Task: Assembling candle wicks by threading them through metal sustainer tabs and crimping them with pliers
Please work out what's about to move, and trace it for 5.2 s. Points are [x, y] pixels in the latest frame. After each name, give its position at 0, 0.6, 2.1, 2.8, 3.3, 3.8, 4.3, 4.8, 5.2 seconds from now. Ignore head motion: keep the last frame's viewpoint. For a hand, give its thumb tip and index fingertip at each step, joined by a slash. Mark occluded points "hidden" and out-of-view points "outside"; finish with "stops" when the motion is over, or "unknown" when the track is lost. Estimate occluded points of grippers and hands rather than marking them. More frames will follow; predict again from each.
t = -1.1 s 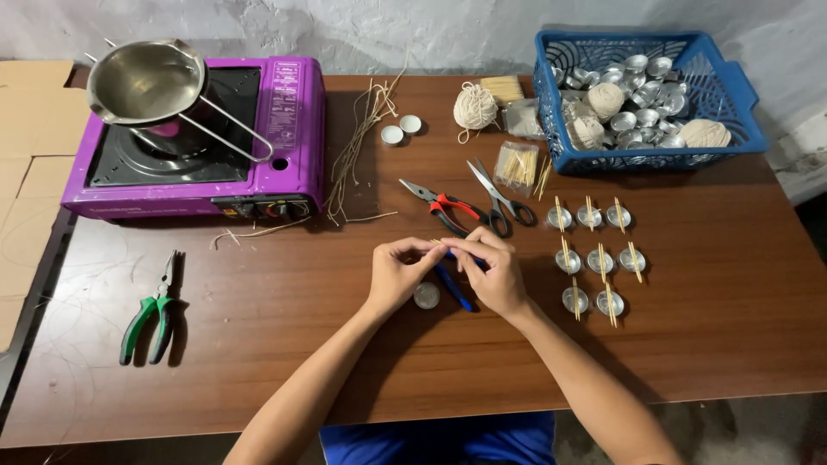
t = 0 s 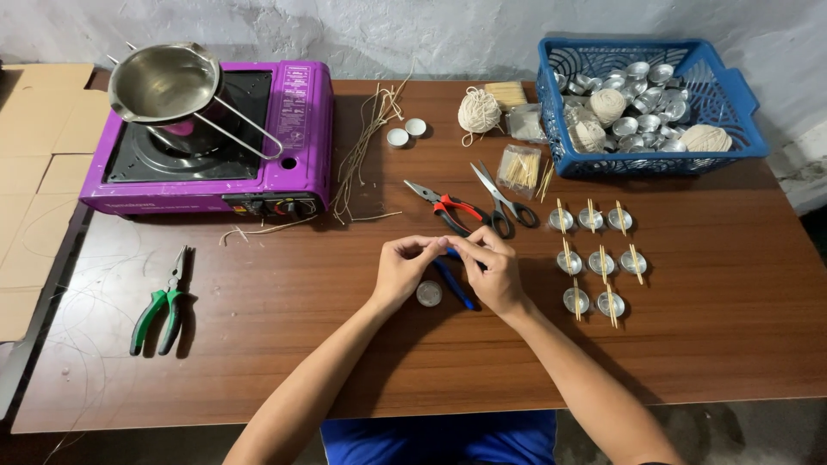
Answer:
left hand: [452, 239]/[449, 237] [446, 243]/[446, 239] [448, 248]/[445, 242] [452, 247]/[448, 244] [451, 249]/[448, 247] [438, 248]/[434, 250] [435, 248]/[422, 255] [441, 246]/[438, 243] [440, 248]/[442, 244]

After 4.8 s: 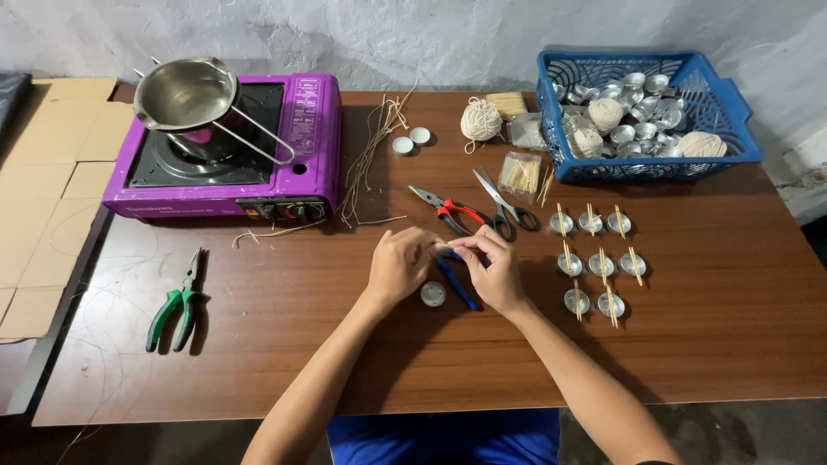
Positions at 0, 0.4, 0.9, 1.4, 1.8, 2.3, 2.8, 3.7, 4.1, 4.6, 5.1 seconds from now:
short waxed candle wick: [443, 245] [446, 240] [448, 245] [447, 244] [448, 241] [439, 238] [433, 236] [431, 237] [433, 238] [407, 209] [411, 210]
left hand: [443, 246]/[441, 243] [442, 248]/[444, 244] [447, 247]/[448, 242] [451, 250]/[448, 241] [452, 245]/[452, 243] [447, 241]/[446, 242] [436, 237]/[432, 242] [433, 236]/[430, 242] [435, 238]/[430, 243] [407, 218]/[410, 208] [406, 217]/[405, 208]
right hand: [455, 245]/[450, 243] [458, 240]/[452, 238] [456, 244]/[450, 242] [455, 248]/[448, 241] [459, 246]/[451, 239] [462, 245]/[442, 242] [447, 245]/[434, 237] [446, 244]/[436, 238] [444, 243]/[436, 234] [453, 230]/[463, 220] [451, 217]/[467, 216]

